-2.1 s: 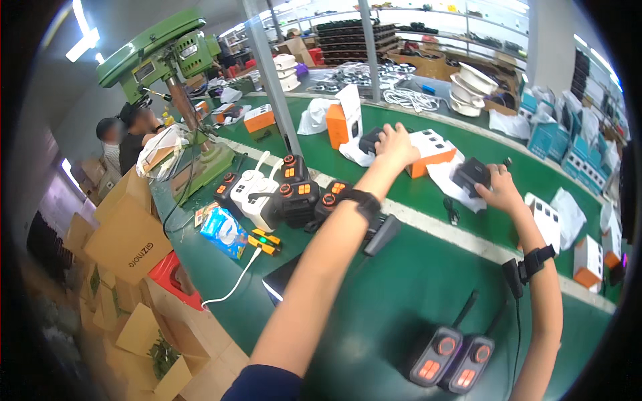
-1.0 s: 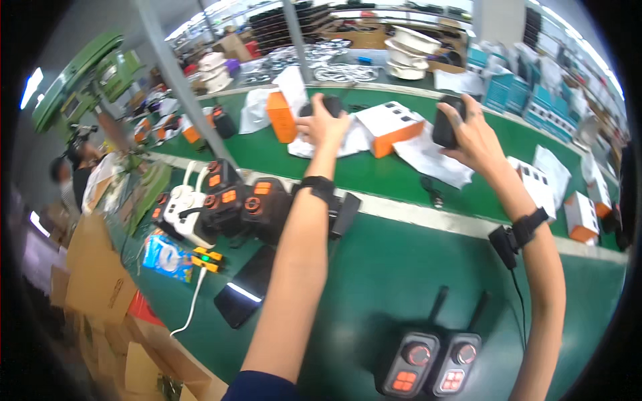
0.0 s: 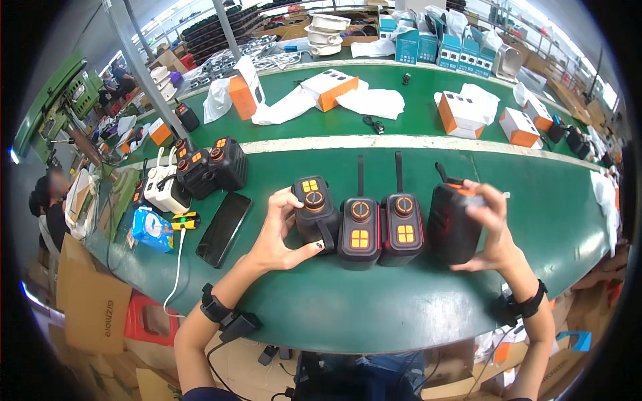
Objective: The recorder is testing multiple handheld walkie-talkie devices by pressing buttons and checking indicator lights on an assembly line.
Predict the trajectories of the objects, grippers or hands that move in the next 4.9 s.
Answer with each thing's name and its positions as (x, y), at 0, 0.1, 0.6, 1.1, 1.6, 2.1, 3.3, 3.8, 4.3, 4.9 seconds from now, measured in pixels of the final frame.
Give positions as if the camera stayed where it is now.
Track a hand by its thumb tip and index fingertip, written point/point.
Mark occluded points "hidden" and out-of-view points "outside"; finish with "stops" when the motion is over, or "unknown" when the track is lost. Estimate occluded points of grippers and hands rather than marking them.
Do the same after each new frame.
black speaker with orange buttons: (315, 213) (312, 215) (305, 217) (307, 223) (314, 232) (310, 233) (313, 225) stops
black speaker with orange buttons: (454, 224) (464, 215) (473, 203) (463, 204) (451, 215) (432, 229) (433, 216) stops
left hand: (320, 244)/(301, 199) (320, 251)/(301, 205) (324, 251)/(310, 194) (313, 245)/(299, 196) (324, 262)/(298, 201) (318, 265)/(298, 214) (319, 252)/(307, 224) (315, 252)/(303, 226) (315, 252)/(307, 227) (311, 244)/(302, 223)
right hand: (448, 255)/(469, 207) (454, 253)/(491, 183) (507, 187)/(466, 184) (500, 210)/(455, 192) (452, 241)/(451, 216) (425, 264)/(438, 237) (422, 253)/(439, 221) (422, 253)/(437, 223) (422, 252)/(438, 222) (418, 247)/(434, 217)

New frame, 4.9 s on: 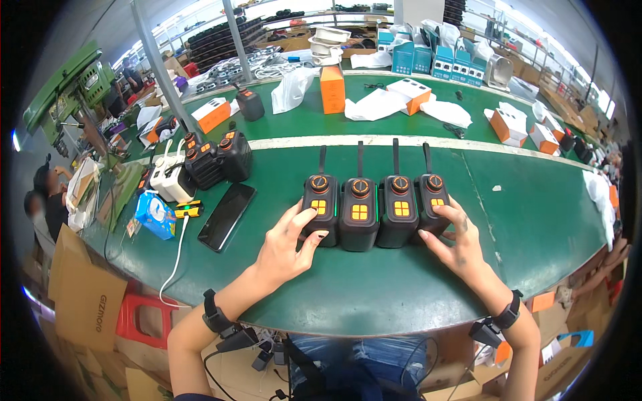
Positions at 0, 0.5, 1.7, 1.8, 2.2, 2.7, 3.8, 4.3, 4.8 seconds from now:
black speaker with orange buttons: (432, 205) (432, 203) (418, 200) stops
left hand: (319, 231)/(312, 208) (324, 233)/(315, 206) (315, 244)/(326, 211) (334, 253)/(345, 218) (337, 252)/(348, 223) (332, 254)/(351, 227) (324, 265)/(342, 230) (326, 255)/(345, 230) (322, 251)/(345, 228)
right hand: (421, 236)/(435, 206) (422, 235)/(436, 204) (412, 241)/(400, 211) (426, 238)/(416, 208) (436, 241)/(426, 212) (446, 240)/(434, 213) (419, 252)/(412, 219) (398, 257)/(388, 225) (413, 257)/(402, 226)

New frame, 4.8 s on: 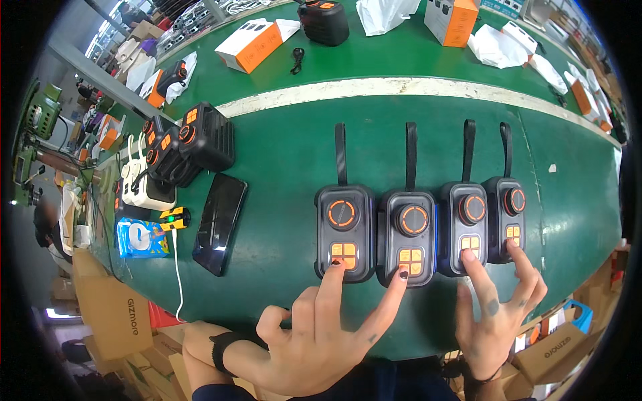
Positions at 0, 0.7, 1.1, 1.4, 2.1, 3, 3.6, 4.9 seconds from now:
black speaker with orange buttons: (345, 233) (345, 233) (345, 233) (345, 233) (345, 233) (345, 233) (345, 233) (255, 66)
black speaker with orange buttons: (506, 218) (506, 218) (506, 218) (506, 218) (506, 218) (506, 218) (487, 197) (406, 6)
left hand: (359, 298)/(395, 273) (337, 301)/(402, 271) (347, 297)/(394, 268) (365, 295)/(393, 266) (364, 295)/(399, 268) (361, 284)/(393, 259) (349, 285)/(373, 250) (279, 86)/(273, 57)
right hand: (476, 292)/(474, 260) (469, 285)/(462, 255) (473, 286)/(462, 252) (475, 286)/(461, 252) (478, 285)/(460, 252) (473, 286)/(452, 246) (452, 263)/(466, 208) (457, 231)/(444, 149)

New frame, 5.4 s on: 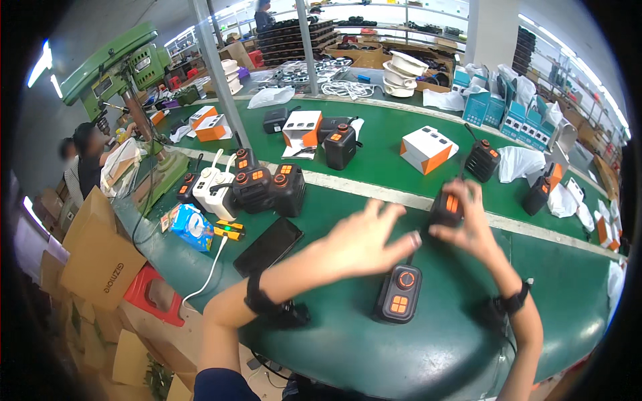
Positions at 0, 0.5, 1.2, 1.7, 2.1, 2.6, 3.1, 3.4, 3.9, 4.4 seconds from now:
black speaker with orange buttons: (400, 294) (401, 267) (296, 113) (283, 147) (281, 145) (277, 142) stops
black speaker with orange buttons: (448, 208) (441, 163) stops
black speaker with orange buttons: (481, 160) (481, 160) (491, 160) (496, 166) (513, 195) stops
black speaker with orange buttons: (332, 126) (332, 126) (332, 126) (332, 126) (332, 126) (344, 126) (353, 100) (300, 153) (290, 264) (301, 273)
black speaker with orange buttons: (276, 120) (276, 120) (276, 120) (276, 120) (276, 120) (276, 120) (276, 120) (276, 120) (276, 120) (316, 125)
left hand: (409, 245)/(397, 208) (388, 298)/(423, 267) (301, 125)/(303, 98) (296, 146)/(290, 125) (287, 155)/(286, 128) (277, 311)/(291, 288) (299, 303)/(307, 281) (316, 278)/(307, 226) (326, 307)/(316, 243) (323, 313)/(325, 260)
right hand: (435, 234)/(448, 192) (447, 187)/(451, 157) (491, 182)/(505, 156) (499, 179)/(517, 168) (496, 166)/(513, 142) (372, 147)/(366, 122) (375, 129)/(376, 89) (376, 147)/(354, 160) (347, 172)/(341, 177) (343, 135)/(326, 115)

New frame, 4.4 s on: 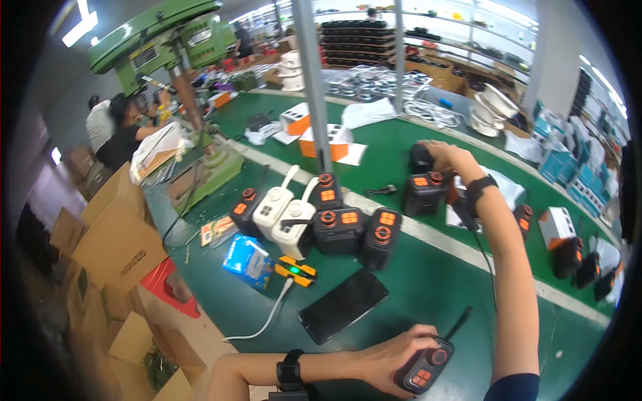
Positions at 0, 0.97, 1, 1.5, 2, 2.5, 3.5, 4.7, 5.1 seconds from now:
black speaker with orange buttons: (424, 365) (425, 369) (425, 369) (423, 373) (434, 355) (431, 348) (419, 334) (390, 321) (385, 317)
black speaker with orange buttons: (422, 158) (444, 139) (445, 134) (478, 329) (475, 366) (476, 367) (458, 341) (441, 331) (429, 327)
left hand: (415, 388)/(441, 343) (416, 384)/(444, 334) (417, 382)/(444, 332) (423, 377)/(444, 322) (415, 372)/(434, 317) (414, 370)/(431, 313) (401, 363)/(416, 324) (385, 355)/(389, 332) (381, 345)/(386, 321)
right hand: (439, 172)/(422, 143) (449, 164)/(451, 121) (452, 160)/(455, 116) (488, 330)/(503, 278) (438, 377)/(429, 365) (440, 380)/(474, 335) (462, 330)/(464, 313) (409, 357)/(420, 342) (401, 352)/(410, 337)

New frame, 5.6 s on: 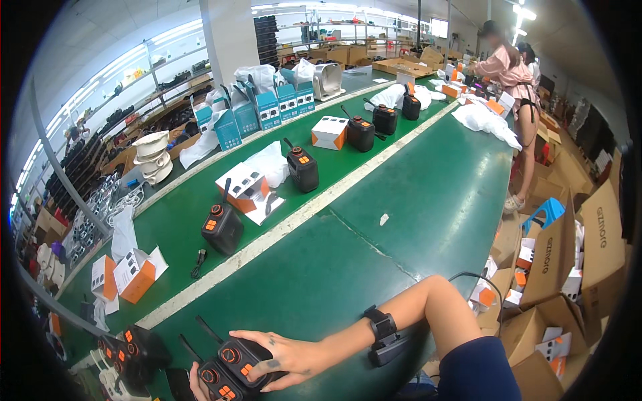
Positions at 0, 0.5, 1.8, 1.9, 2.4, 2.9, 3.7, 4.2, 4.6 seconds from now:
black speaker with orange buttons: (221, 383) (223, 385) (222, 398) (221, 399) outside (220, 396) (212, 393) (209, 394) (205, 394)
black speaker with orange buttons: (246, 363) hidden hidden (247, 377) (237, 386) (248, 371) (237, 371) (235, 372) (227, 375)
left hand: outside/(222, 387) outside/(225, 390) outside outside outside outside outside outside outside/(206, 400)

